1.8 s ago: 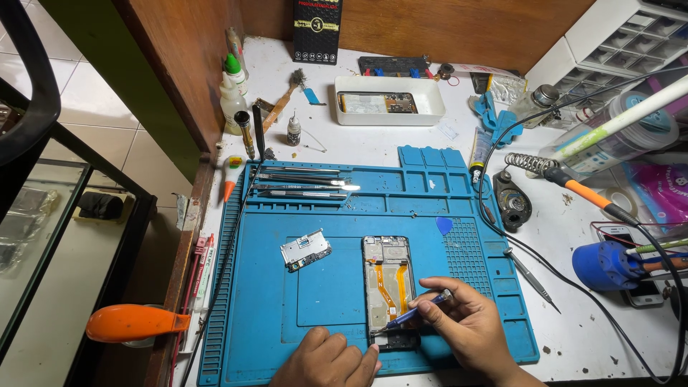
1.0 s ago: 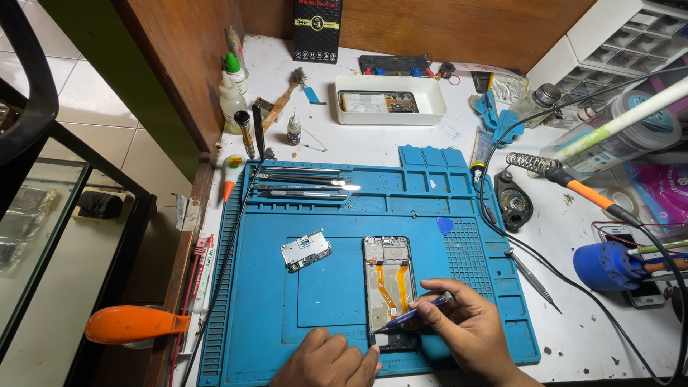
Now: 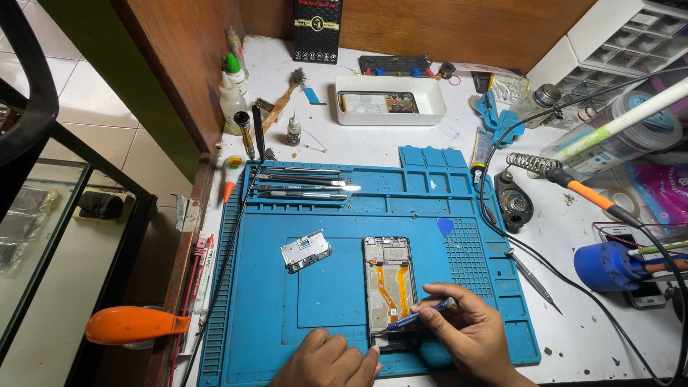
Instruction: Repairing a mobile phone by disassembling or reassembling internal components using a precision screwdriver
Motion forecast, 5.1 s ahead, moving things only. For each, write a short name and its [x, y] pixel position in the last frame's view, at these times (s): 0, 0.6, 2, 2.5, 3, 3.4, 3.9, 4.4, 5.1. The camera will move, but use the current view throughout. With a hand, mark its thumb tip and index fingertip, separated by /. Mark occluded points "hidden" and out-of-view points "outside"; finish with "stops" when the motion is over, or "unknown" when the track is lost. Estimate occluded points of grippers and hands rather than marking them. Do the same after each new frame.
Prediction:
blue precision screwdriver: [414, 316] [431, 273] [410, 310] stops
right hand: [425, 313]/[425, 289] [452, 260]/[445, 242] [420, 301]/[419, 280] [419, 303]/[418, 281] [420, 304]/[418, 281] stops

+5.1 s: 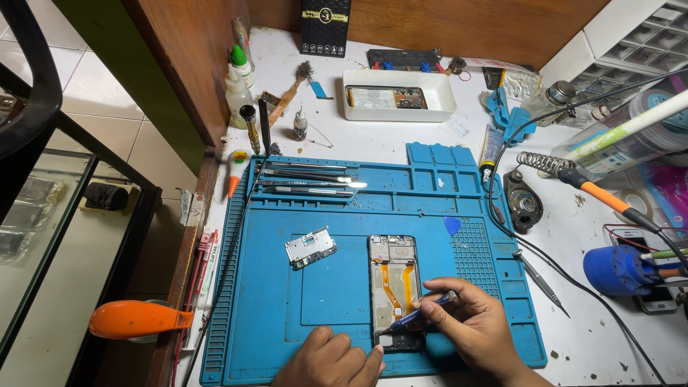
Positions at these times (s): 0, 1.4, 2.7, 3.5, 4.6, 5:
blue precision screwdriver: [416, 314] [414, 323] [390, 329] [400, 336] stops
left hand: [385, 365]/[377, 355] [384, 367]/[374, 355] [376, 366]/[370, 366] [377, 360]/[362, 367] [384, 353]/[356, 366] [367, 349]/[356, 369]
right hand: [426, 310]/[424, 285] [420, 322]/[426, 288] [399, 358]/[384, 307] [405, 355]/[375, 337] [384, 360]/[364, 337] [397, 360]/[370, 344]

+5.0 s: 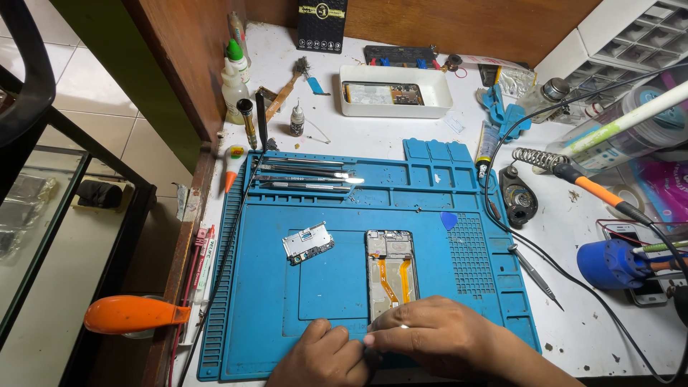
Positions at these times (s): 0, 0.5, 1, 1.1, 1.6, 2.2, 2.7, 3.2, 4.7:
blue precision screwdriver: [396, 330] hidden hidden hidden [401, 319] hidden hidden [392, 324] [461, 256]
left hand: [364, 344]/[353, 365] [373, 356]/[366, 362] [374, 352]/[376, 352] [371, 356]/[376, 352] [371, 349]/[371, 352] [378, 341]/[353, 365] [370, 350]/[350, 371] [376, 348]/[365, 361] [384, 362]/[374, 349]
right hand: [394, 353]/[367, 338] [402, 347]/[371, 325] [395, 341]/[369, 319] [413, 330]/[371, 319] [388, 325]/[363, 320] [389, 340]/[361, 328] [395, 344]/[376, 337] [400, 337]/[364, 328] [468, 268]/[476, 260]

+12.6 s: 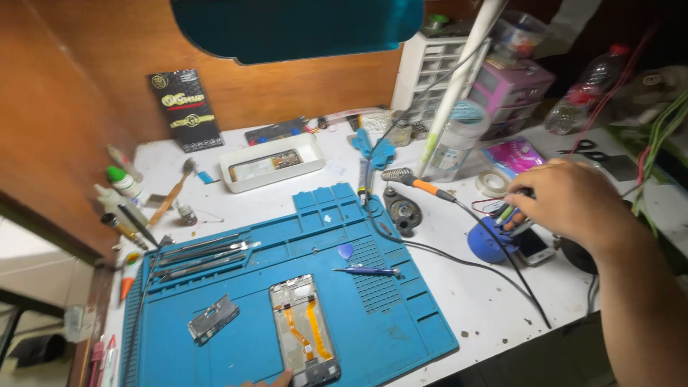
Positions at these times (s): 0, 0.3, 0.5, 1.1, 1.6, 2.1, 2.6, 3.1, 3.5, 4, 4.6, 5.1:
dark green-tipped screwdriver: [507, 215] [426, 268] [346, 321] [281, 361] [279, 363] [279, 363] [275, 371] hidden hidden hidden hidden hidden

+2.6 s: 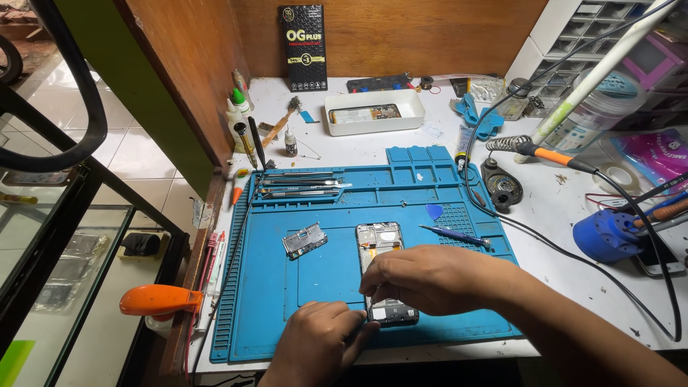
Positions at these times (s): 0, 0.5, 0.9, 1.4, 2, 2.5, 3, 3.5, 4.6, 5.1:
left hand: [374, 327]/[362, 321] [363, 345]/[360, 326] [326, 369]/[312, 336] outside/[435, 333] [450, 346]/[446, 320] [279, 348]/[278, 332] [305, 378]/[288, 331] [359, 361]/[363, 321] [337, 353]/[361, 323] [334, 351]/[360, 322]
right hand: [382, 294]/[365, 292] [366, 313]/[386, 304] [370, 302]/[391, 298] [367, 294]/[369, 299] [361, 299]/[375, 299] [352, 314]/[373, 304] [378, 282]/[391, 278] [377, 296]/[389, 294] [379, 293]/[392, 293] [372, 305]/[384, 303]

